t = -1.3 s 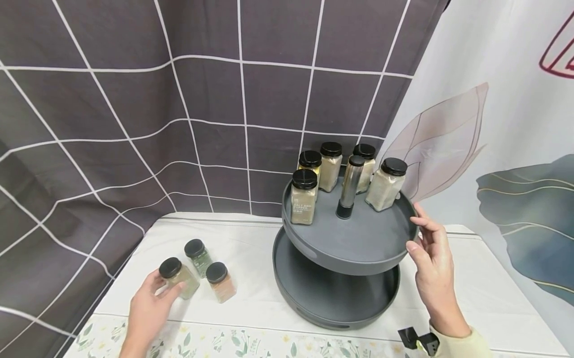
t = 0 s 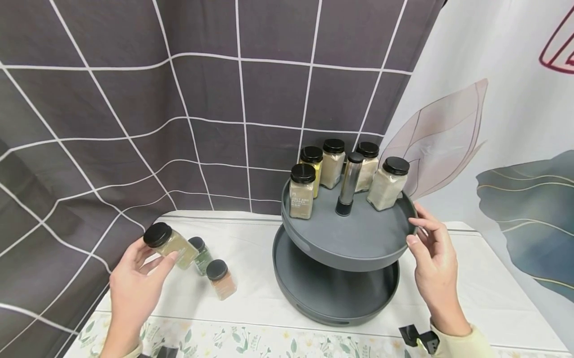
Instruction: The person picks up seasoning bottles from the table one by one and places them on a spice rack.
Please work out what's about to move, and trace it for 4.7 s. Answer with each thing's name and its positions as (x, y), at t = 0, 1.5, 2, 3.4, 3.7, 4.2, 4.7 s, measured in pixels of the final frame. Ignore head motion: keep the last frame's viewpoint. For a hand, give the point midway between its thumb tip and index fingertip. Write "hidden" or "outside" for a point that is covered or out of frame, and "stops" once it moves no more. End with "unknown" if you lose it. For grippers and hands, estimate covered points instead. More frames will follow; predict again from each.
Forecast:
tan cumin powder jar: (170, 246) (247, 205) (270, 192) (318, 205) stops
left hand: (168, 244) (245, 202) (270, 189) (319, 201) (319, 202) (320, 204) (320, 207)

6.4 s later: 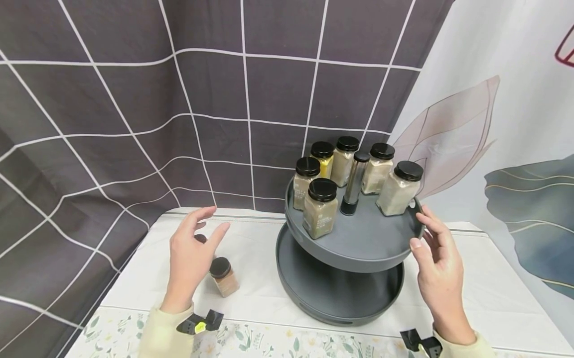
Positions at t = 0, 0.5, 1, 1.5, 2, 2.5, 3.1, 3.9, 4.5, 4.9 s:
green herb jar: (202, 252) (202, 252) (202, 252) (202, 252) (202, 252) (203, 251) (202, 250) (199, 243) (201, 235) (205, 234)
left hand: (223, 217) (205, 224) (203, 230) (209, 234) (204, 239) (204, 243) (203, 247) (197, 239) (195, 231) (202, 231)
right hand: (422, 227) (422, 228) (422, 229) (421, 230) (420, 232) (419, 233) (417, 235) (416, 237) stops

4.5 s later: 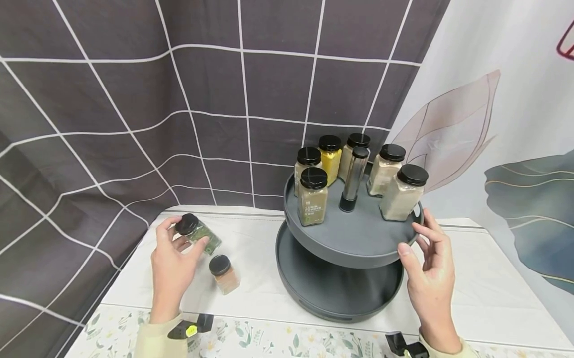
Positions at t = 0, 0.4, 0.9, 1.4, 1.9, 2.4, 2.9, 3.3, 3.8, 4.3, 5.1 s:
green herb jar: (199, 234) (203, 233) (203, 231) (207, 230) (210, 231) (214, 230) (220, 227) (222, 222) (226, 218) (235, 212) (250, 201)
left hand: (194, 229) (200, 229) (200, 227) (203, 227) (206, 227) (208, 228) (217, 224) (220, 220) (225, 215) (232, 209) (248, 198)
right hand: (415, 236) (413, 237) (411, 240) (408, 241) (412, 238) (418, 234) (419, 233) (422, 233) (426, 234) stops

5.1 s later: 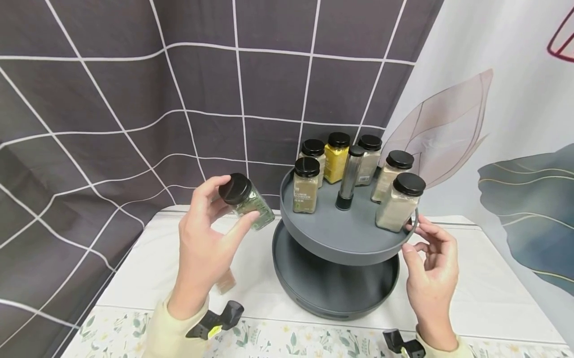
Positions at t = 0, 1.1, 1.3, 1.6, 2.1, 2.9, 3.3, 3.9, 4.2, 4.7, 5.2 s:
green herb jar: (247, 201) (282, 188) (287, 189) (297, 189) (307, 196) (307, 200) (306, 200) (307, 199) (303, 196) (297, 186) (297, 186)
left hand: (244, 197) (283, 182) (289, 183) (299, 183) (311, 188) (312, 193) (311, 193) (312, 191) (307, 189) (284, 179) (258, 188)
right hand: (422, 234) (423, 235) (424, 235) (424, 235) (424, 235) (417, 235) (418, 235) (419, 228) (417, 226) (413, 228) (408, 232)

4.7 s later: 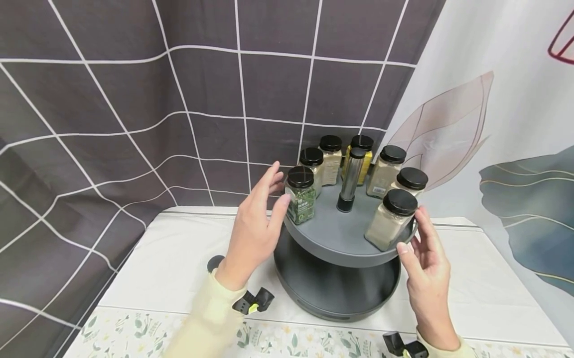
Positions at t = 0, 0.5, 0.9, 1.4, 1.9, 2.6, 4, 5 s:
orange-red spice jar: (215, 264) (215, 264) (215, 264) (215, 264) (215, 264) (223, 272) (225, 262) (229, 245)
left hand: (286, 181) (259, 190) (236, 203) (230, 227) (232, 248) (228, 264) (229, 257) (227, 239)
right hand: (414, 230) (409, 233) (406, 236) (404, 239) (404, 239) (405, 237) (420, 229) (418, 231)

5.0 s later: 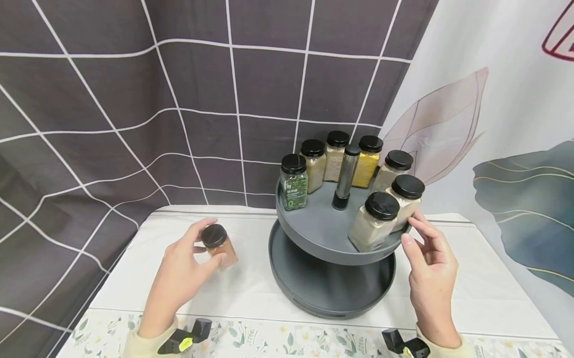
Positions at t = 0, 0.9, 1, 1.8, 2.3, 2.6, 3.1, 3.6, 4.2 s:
orange-red spice jar: (220, 247) (233, 219) (236, 215) (265, 194) (291, 188) (304, 192) (315, 200) (316, 202) hidden
left hand: (220, 238) (235, 211) (239, 207) (269, 183) (296, 176) (311, 179) (324, 188) (325, 190) unknown

